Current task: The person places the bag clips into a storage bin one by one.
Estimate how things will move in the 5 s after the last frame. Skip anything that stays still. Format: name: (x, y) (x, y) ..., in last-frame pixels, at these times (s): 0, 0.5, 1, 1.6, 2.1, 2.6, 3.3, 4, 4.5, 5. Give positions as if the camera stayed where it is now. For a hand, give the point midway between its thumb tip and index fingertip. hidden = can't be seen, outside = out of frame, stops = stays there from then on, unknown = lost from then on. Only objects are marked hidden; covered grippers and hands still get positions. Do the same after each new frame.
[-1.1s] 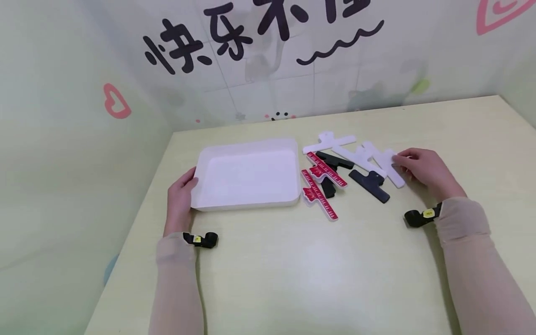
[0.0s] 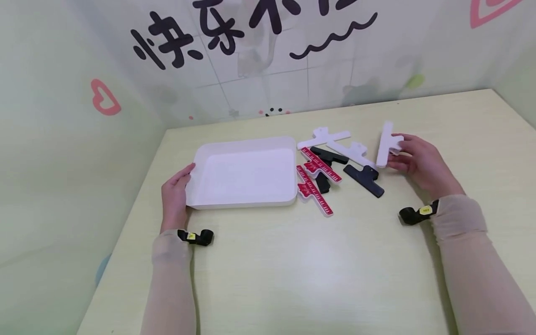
white bag clip: (387, 144) (359, 142) (328, 139) (292, 149) (282, 158) (271, 169) (263, 183) (256, 195) stops
right hand: (387, 139) (361, 139) (329, 135) (292, 145) (277, 154) (267, 161) (257, 179) (251, 191) stops

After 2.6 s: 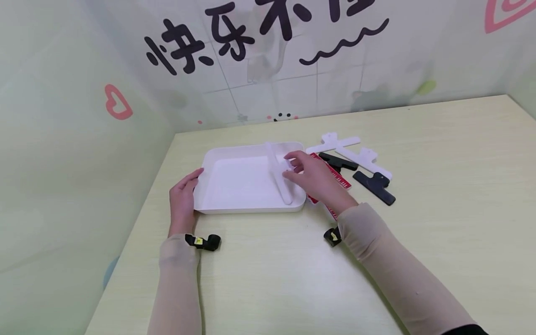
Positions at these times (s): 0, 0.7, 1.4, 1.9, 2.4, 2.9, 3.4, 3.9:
white bag clip: (280, 174) (271, 188) (265, 200) stops
right hand: (276, 166) (265, 184) (259, 196) (263, 198) (263, 195) (268, 177) (293, 161) (304, 169)

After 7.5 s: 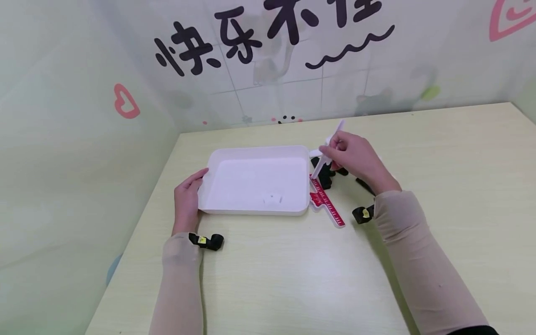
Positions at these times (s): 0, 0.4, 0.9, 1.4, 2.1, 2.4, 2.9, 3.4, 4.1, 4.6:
red and white bag clip: (328, 149) (327, 145) (314, 145) (283, 168) (274, 169) (270, 175) (269, 181) (256, 189) (253, 194) (253, 197)
right hand: (318, 151) (316, 148) (311, 145) (283, 163) (273, 173) (272, 179) (269, 175) (254, 178) (246, 186) (246, 193)

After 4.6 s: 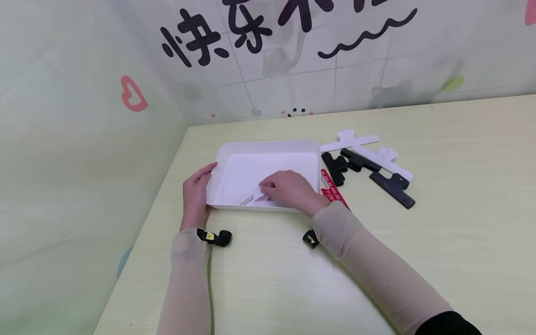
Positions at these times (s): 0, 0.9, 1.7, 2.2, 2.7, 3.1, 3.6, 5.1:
black bag clip: (335, 167) (335, 167) (335, 167) (335, 167) (335, 169) (335, 168) (336, 171) (331, 151)
right hand: (254, 189) (261, 185) (296, 155) (318, 149) (321, 157) (327, 156) (327, 157) (323, 139)

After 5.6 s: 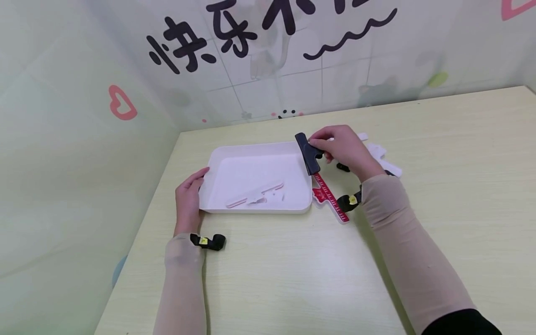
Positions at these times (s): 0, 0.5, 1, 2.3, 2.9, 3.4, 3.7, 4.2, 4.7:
black bag clip: (309, 154) (297, 163) (290, 173) (292, 184) stops
right hand: (302, 141) (289, 152) (280, 163) (282, 173) (282, 175) (281, 174) (279, 169) (285, 155) (305, 150)

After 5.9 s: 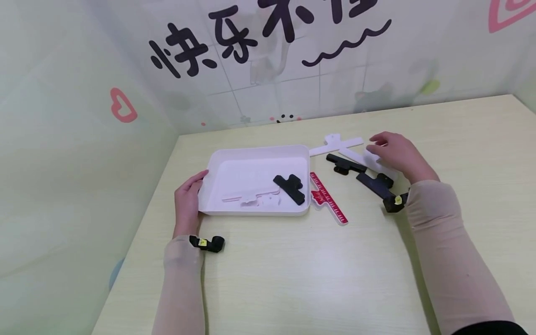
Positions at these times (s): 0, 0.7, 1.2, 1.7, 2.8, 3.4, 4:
white bag clip: (368, 160) (369, 161) (369, 160) (366, 153) (346, 141) (313, 150) (289, 164)
right hand: (360, 145) (363, 153) (366, 150) (364, 141) (345, 135) (311, 145) (287, 155)

